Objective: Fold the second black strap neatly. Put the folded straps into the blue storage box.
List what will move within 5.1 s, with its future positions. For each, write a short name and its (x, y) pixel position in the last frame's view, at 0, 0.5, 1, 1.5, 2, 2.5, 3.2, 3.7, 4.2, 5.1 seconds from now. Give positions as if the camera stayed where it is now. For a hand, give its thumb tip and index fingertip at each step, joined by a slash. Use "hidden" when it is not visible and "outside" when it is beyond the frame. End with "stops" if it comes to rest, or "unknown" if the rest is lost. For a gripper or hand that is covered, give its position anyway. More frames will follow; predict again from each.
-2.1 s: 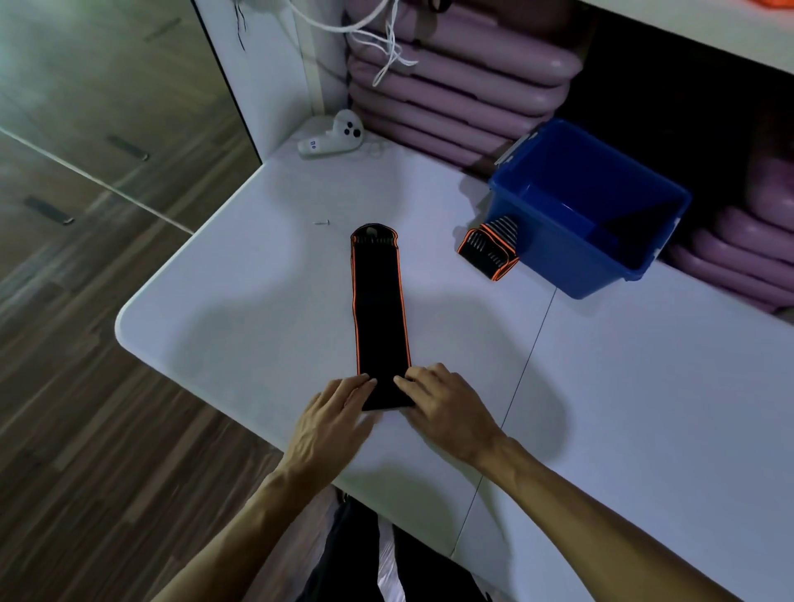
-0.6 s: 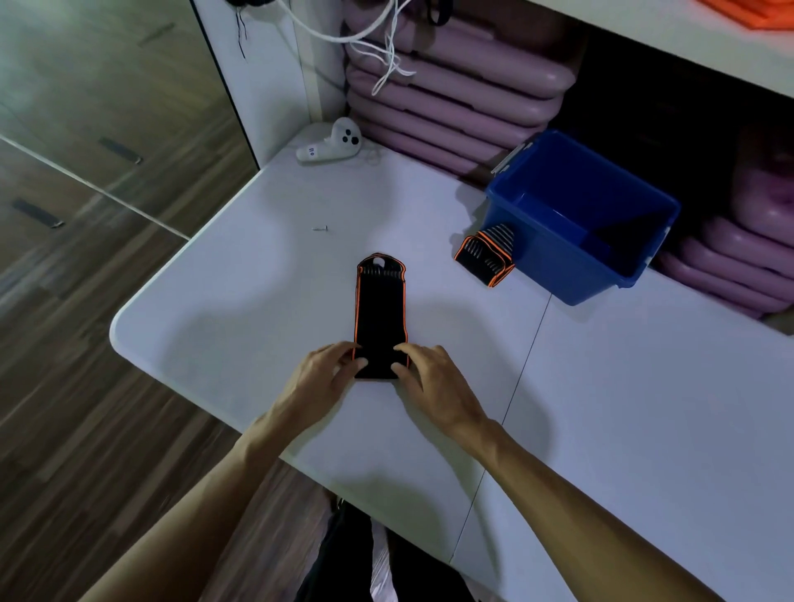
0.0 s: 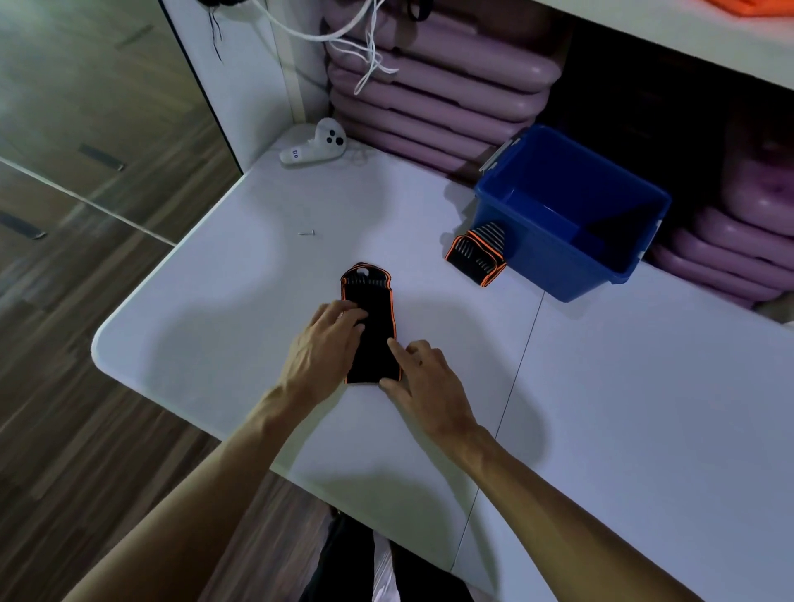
black strap with orange edges: (371, 325) (372, 323) (366, 316) (365, 307) (367, 310) (369, 306) (484, 269) (601, 206) (532, 190) (522, 191)
left hand: (359, 327)/(362, 314) (361, 315)/(366, 287) (353, 366)/(350, 340) (346, 317)/(337, 314) (353, 346)/(353, 309) (353, 296)/(340, 282) (466, 259)/(477, 240) (499, 188)/(500, 158) (508, 164)/(502, 138) (499, 175)/(509, 133)
right hand: (381, 381)/(392, 340) (385, 381)/(388, 345) (381, 365)/(382, 337) (377, 311)/(381, 307) (381, 347)/(387, 307) (385, 301)/(397, 290) (477, 295)/(496, 254) (596, 231)/(623, 195) (534, 214)/(544, 185) (488, 275)/(506, 246)

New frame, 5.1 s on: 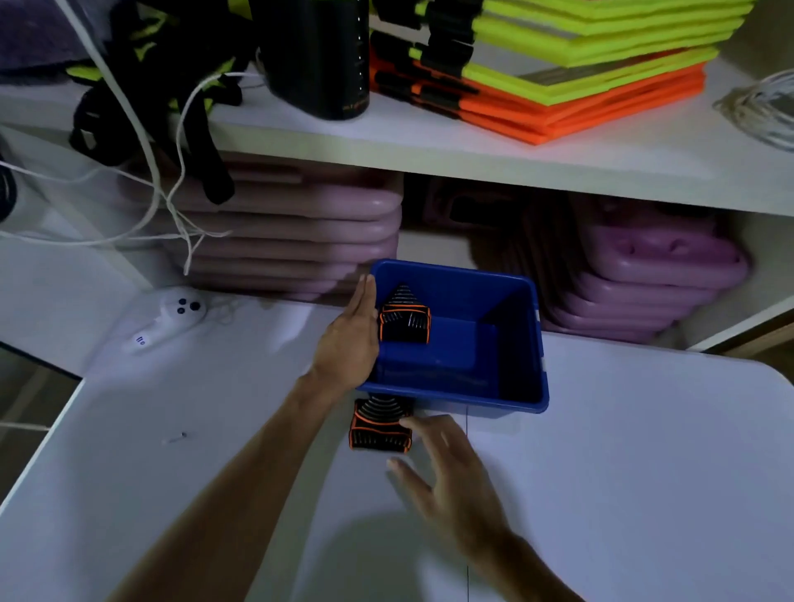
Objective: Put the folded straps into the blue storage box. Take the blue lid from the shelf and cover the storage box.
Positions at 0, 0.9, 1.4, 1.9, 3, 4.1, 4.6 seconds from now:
black strap with orange edges: (381, 423) (408, 436) (451, 325) (451, 324) hidden hidden hidden
right hand: (391, 458)/(401, 411) (437, 457)/(437, 416) (494, 342)/(477, 324) (480, 333)/(472, 313) unknown

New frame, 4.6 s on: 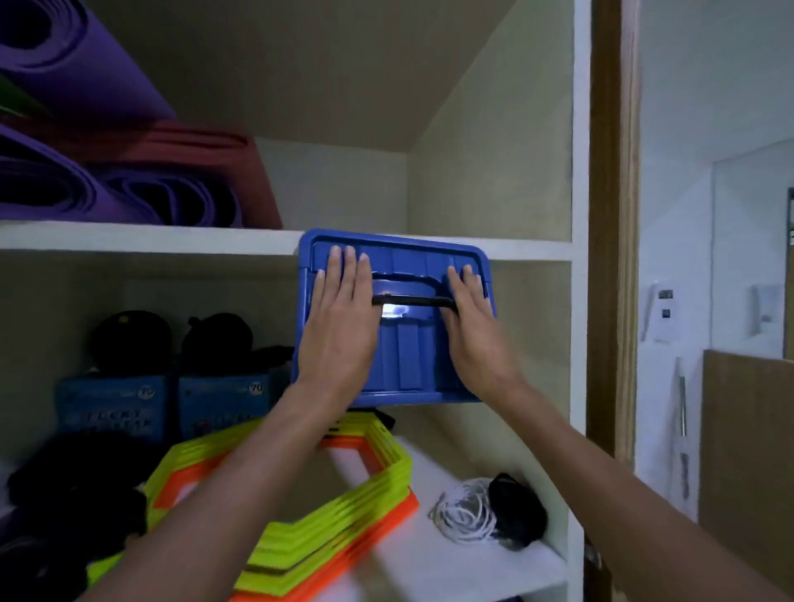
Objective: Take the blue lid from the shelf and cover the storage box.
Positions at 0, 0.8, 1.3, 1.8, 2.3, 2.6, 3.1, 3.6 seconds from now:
blue lid with black handle: (395, 319) outside outside outside outside outside outside outside
left hand: (368, 298)/(356, 248) outside outside outside outside outside outside outside
right hand: (447, 306)/(454, 267) outside outside outside outside outside outside outside

